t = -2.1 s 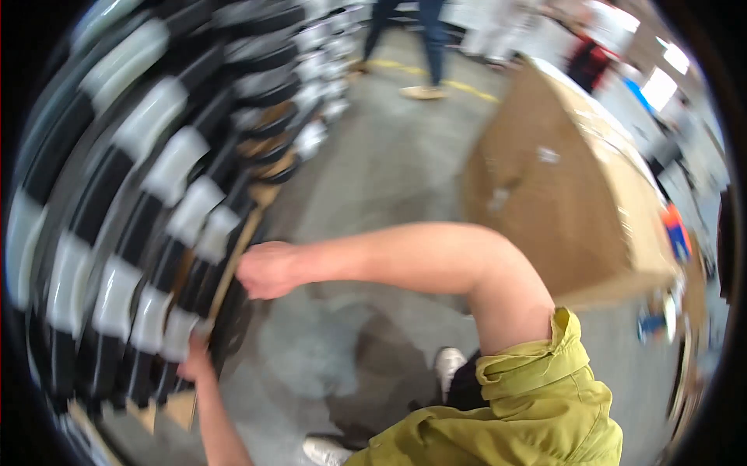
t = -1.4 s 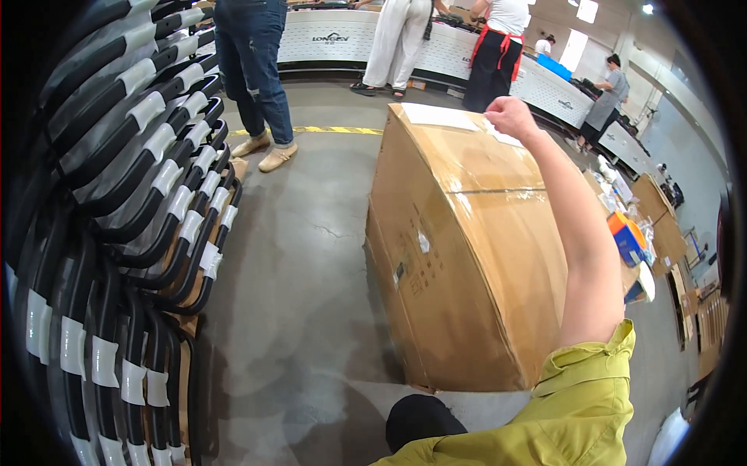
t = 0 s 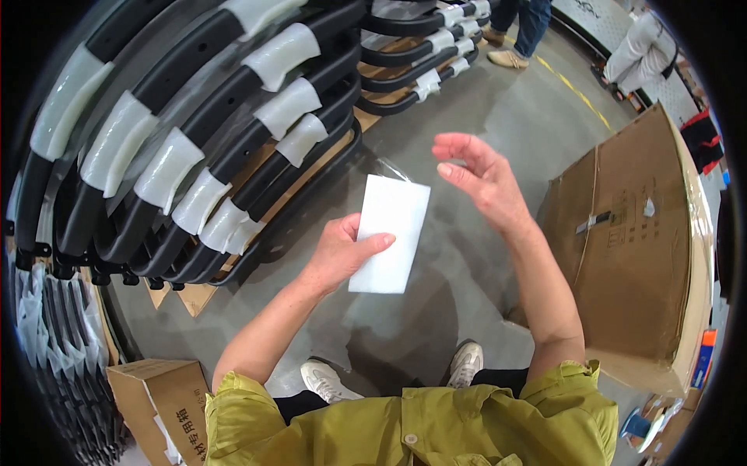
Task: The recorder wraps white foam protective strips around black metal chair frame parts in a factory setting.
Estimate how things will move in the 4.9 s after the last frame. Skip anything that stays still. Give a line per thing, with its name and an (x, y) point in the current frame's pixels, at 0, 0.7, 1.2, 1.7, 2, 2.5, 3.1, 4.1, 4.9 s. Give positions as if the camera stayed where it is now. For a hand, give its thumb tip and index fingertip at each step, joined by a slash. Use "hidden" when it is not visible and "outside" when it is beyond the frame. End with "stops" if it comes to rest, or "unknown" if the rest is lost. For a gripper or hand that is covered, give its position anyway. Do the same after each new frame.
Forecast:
white foam strip: (390, 234) (413, 282) (389, 289) (390, 300) (382, 286) (330, 189) (321, 181) (318, 162) (323, 156)
left hand: (392, 238)/(391, 229) (405, 285)/(405, 273) (373, 289)/(391, 275) (372, 301)/(372, 291) (366, 293)/(360, 280) (289, 186)/(277, 172) (285, 172)/(278, 176) (304, 192)/(307, 185) (309, 173)/(297, 151)
right hand: (443, 168)/(439, 142) (444, 230)/(444, 227) (480, 214)/(456, 202) (488, 195)/(471, 220) (395, 258)/(379, 245) (341, 203)/(336, 203) (324, 207)/(324, 207) (314, 183)/(315, 190) (315, 182)/(321, 193)

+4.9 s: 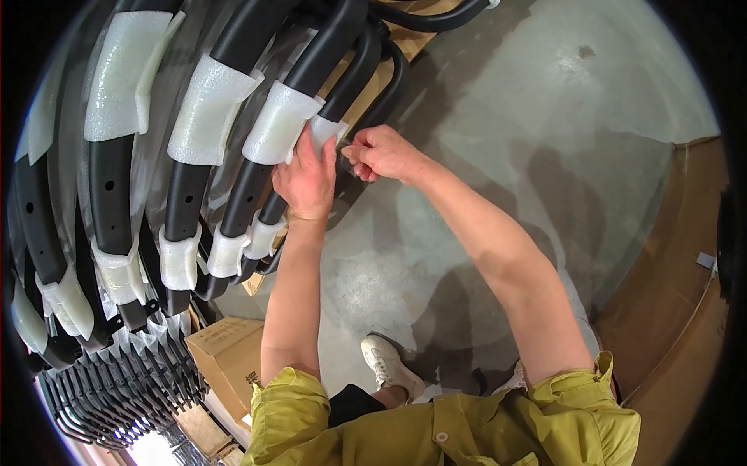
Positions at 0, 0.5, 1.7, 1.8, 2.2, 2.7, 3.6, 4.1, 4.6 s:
white foam strip: (327, 130) (320, 128) (316, 146) stops
white foam strip: hidden hidden hidden hidden hidden hidden (345, 265) (360, 236) (325, 233)
left hand: (332, 140)/(304, 118) (327, 161)/(311, 127) (294, 135)/(294, 133) (292, 139)/(291, 138) (292, 134)/(291, 134) (332, 180)/(317, 151) (322, 258)/(320, 246) (301, 252)/(293, 240) (292, 234)/(286, 226)
right hand: (345, 150)/(356, 163) (312, 139)/(323, 156) unknown

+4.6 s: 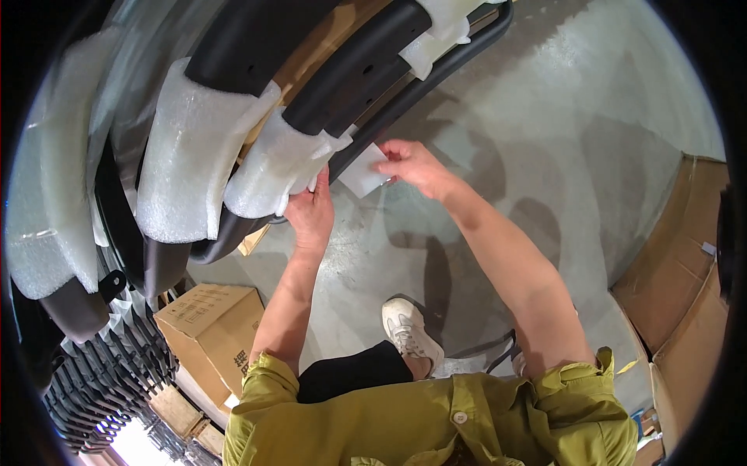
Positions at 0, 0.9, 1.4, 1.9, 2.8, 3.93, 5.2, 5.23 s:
white foam strip: (364, 170) (349, 163) (353, 161) (345, 154) hidden hidden (340, 165) (340, 165)
left hand: (325, 166)/(313, 157) (348, 177)/(339, 170) (351, 169)/(332, 145) (352, 183)/(338, 150) (334, 169)/(333, 172) (325, 156)/(318, 140) (526, 156)/(517, 143) (523, 154)/(513, 143)
right hand: (376, 167)/(373, 161) (366, 179)/(367, 184) (377, 183)/(381, 192) (338, 158)/(345, 180) (359, 147)/(346, 120) unknown

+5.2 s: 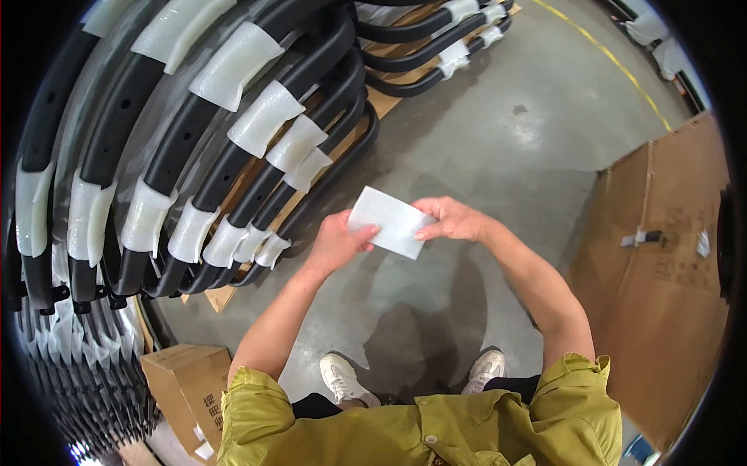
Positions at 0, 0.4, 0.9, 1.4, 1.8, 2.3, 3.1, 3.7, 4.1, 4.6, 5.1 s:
white foam strip: (391, 221) (364, 201) (344, 188) (339, 174) (342, 172) (338, 161) (337, 172) (336, 179) stops
left hand: (376, 228)/(374, 222) (322, 200)/(306, 185) (324, 183)/(317, 182) (335, 198)/(331, 192) (339, 186)/(328, 179) (335, 194)/(328, 172) (316, 180)/(317, 171) (337, 197)/(319, 177) (331, 194)/(309, 183) (319, 220)/(308, 201) (333, 222)/(322, 200)
right hand: (416, 233)/(406, 219) (380, 215)/(375, 210) (350, 193)/(346, 189) (343, 192)/(344, 196) (349, 199)/(356, 208) (330, 173)/(335, 188) (329, 190)/(324, 182) (378, 195)/(369, 174) (405, 214)/(404, 199) (388, 186)/(389, 170) (499, 116)/(508, 116)

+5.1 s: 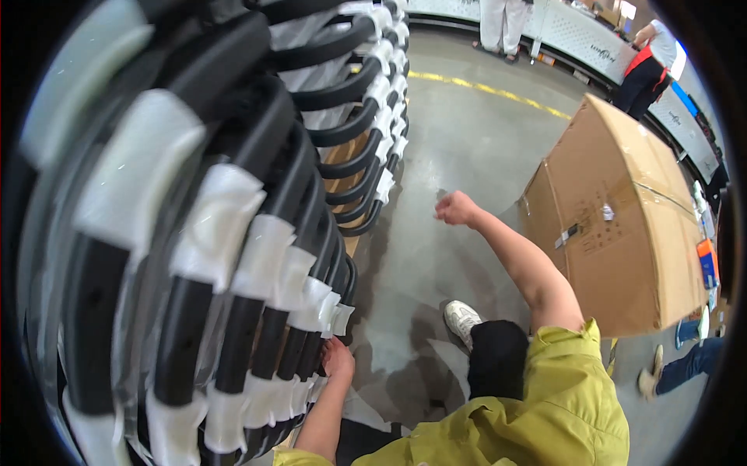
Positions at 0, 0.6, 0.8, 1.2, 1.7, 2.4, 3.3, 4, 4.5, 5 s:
white foam strip: (385, 185) (380, 185) (382, 184) (386, 181) (382, 175) (392, 183) (399, 196) (426, 234) (427, 238) (431, 239)
left hand: (346, 349)/(329, 337) (378, 215)/(364, 196) (375, 196)/(356, 187) (370, 183)/(359, 183) (370, 190)/(365, 187) (388, 209)/(386, 192) (401, 219)/(408, 195) (428, 221)/(421, 218) (419, 220)/(417, 220) (419, 222)/(420, 222)
right hand: (435, 222)/(440, 217) (379, 187)/(373, 187) (379, 185)/(376, 188) (388, 194)/(391, 197) (386, 182)/(385, 190) (405, 194)/(404, 199) (444, 204)/(436, 208) (431, 225)/(429, 230) (438, 207)/(438, 202) (431, 217)/(431, 210)

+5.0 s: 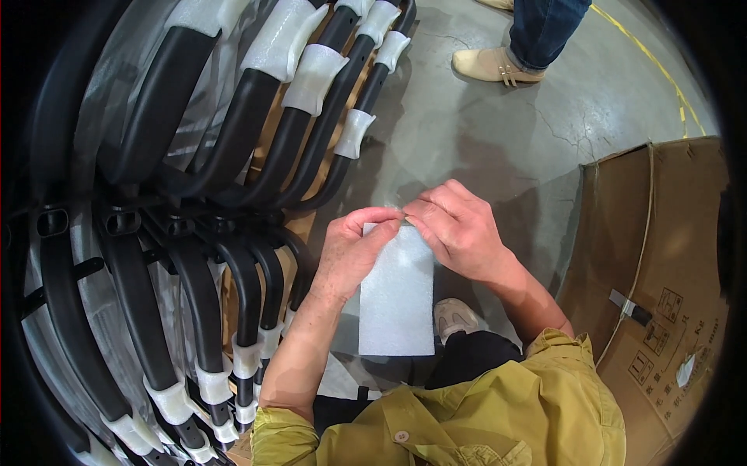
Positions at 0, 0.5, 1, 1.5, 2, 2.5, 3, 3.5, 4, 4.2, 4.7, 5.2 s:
white foam strip: (397, 289) (402, 294) (401, 298) (388, 307) (394, 305) (398, 312) (393, 314) (387, 322) (392, 328) (389, 327) (381, 333) (380, 328)
left hand: (395, 224)/(400, 218) (398, 232)/(400, 223) (395, 240)/(396, 229) (389, 249)/(395, 243) (388, 249)/(392, 234) (393, 253)/(397, 239) (392, 257)/(395, 244) (381, 261)/(388, 254) (387, 269)/(390, 261) (384, 268)/(389, 258) (378, 278)/(384, 264) (386, 277)/(374, 238)
right hand: (419, 221)/(418, 211) (420, 226)/(417, 217) (416, 224)/(417, 223) (416, 222)/(410, 225) (414, 240)/(414, 232) (415, 243)/(410, 236) (410, 239)/(412, 236) (420, 238)/(418, 229) (406, 265)/(406, 254) (404, 253)/(403, 251) (422, 213)/(423, 216) (402, 290)/(380, 259)

